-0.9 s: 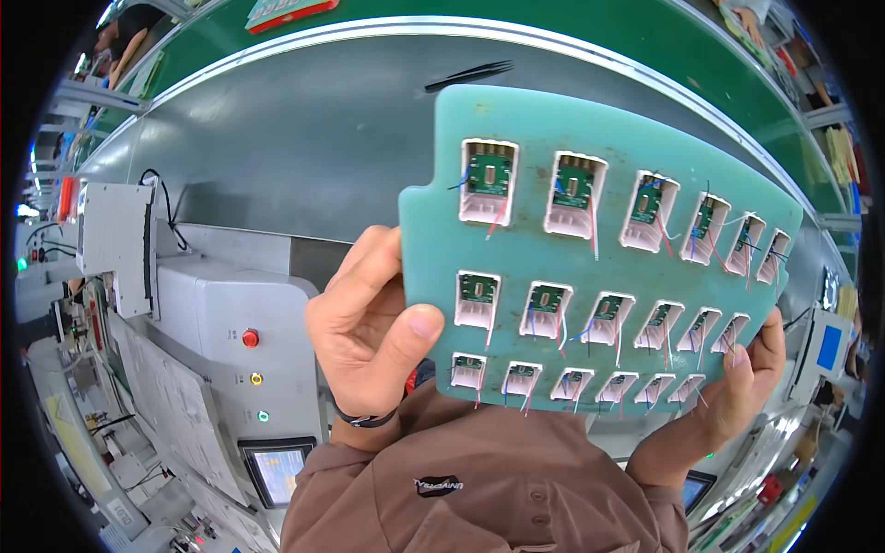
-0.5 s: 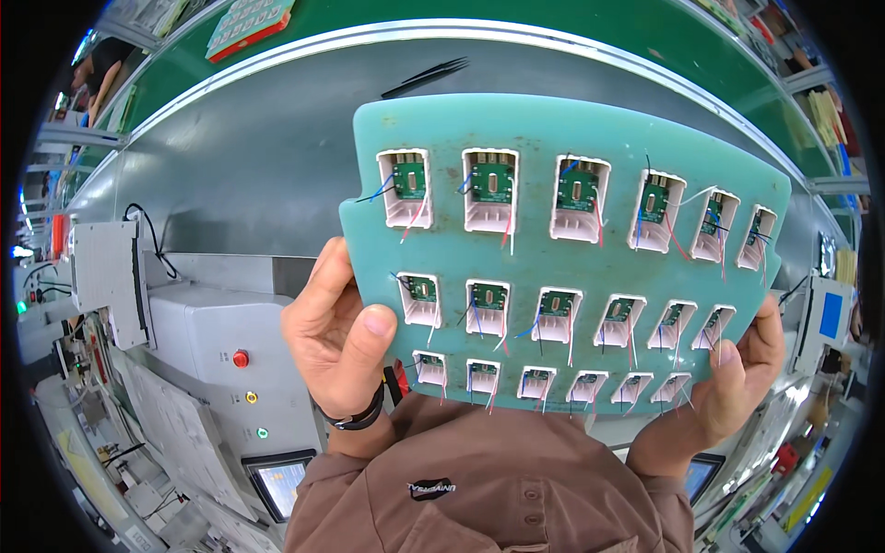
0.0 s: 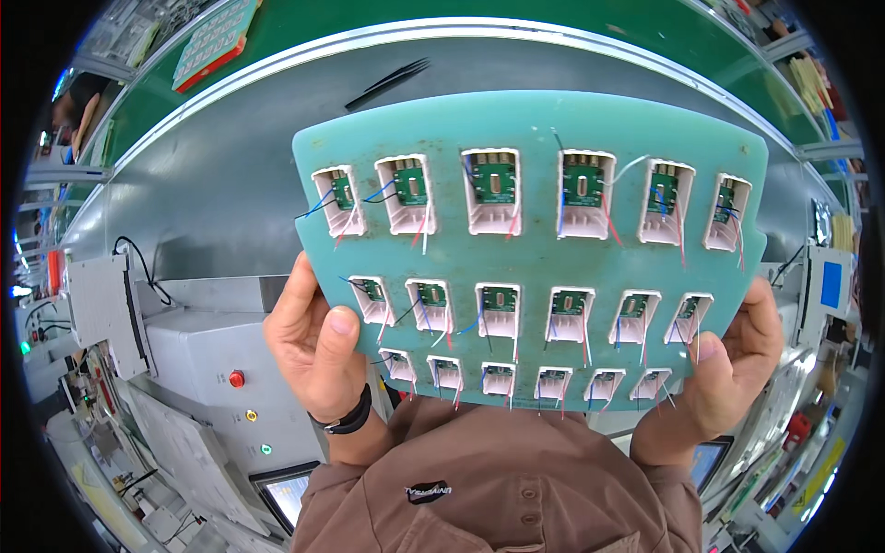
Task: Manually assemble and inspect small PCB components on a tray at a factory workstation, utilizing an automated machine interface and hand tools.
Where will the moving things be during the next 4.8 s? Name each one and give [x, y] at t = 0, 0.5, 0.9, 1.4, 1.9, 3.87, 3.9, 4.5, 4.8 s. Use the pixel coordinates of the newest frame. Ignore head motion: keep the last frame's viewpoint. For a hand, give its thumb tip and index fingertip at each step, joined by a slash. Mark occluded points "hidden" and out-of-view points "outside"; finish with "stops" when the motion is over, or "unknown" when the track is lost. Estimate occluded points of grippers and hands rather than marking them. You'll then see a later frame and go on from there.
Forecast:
teal tray of small PCB assemblies: [536, 260] [542, 257] [545, 252] [550, 260] [542, 281] [519, 289] [518, 289] [532, 289] [540, 283]
left hand: [344, 321]/[321, 233] [336, 308]/[316, 231] [336, 311]/[322, 229] [334, 310]/[324, 226] [348, 324]/[338, 229] [370, 320]/[368, 233] [368, 319]/[366, 233] [350, 299]/[346, 223] [346, 289]/[342, 217]
right hand: [708, 338]/[718, 276] [694, 336]/[711, 273] [700, 325]/[712, 260] [710, 310]/[710, 250] [721, 297]/[709, 248] [703, 284]/[691, 250] [702, 284]/[690, 250] [704, 288]/[698, 247] [700, 296]/[695, 249]

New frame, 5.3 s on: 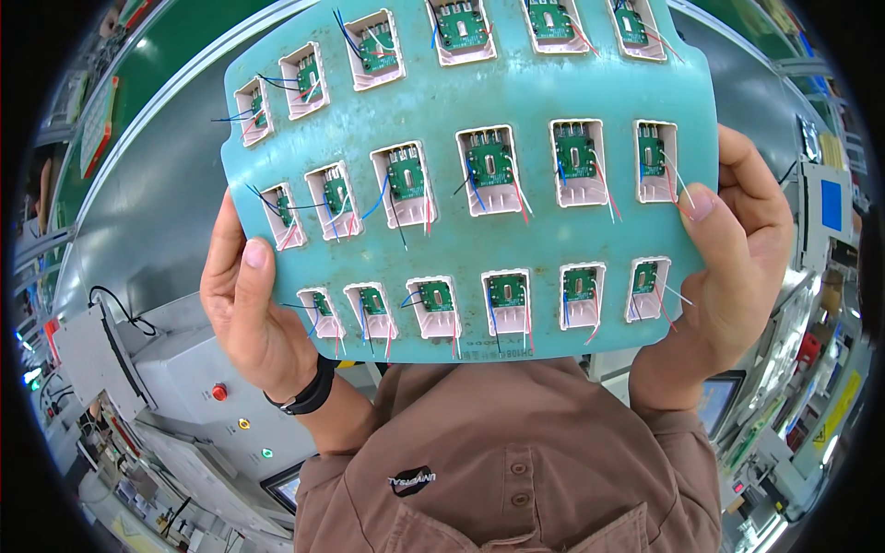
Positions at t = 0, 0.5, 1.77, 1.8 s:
teal tray of small PCB assemblies: [463, 173] outside outside outside
left hand: [252, 244]/[245, 180] [262, 50]/[275, 20] outside [495, 7]/outside
right hand: [695, 188]/[675, 123] [622, 14]/outside [461, 69]/[466, 19] [469, 83]/[475, 31]

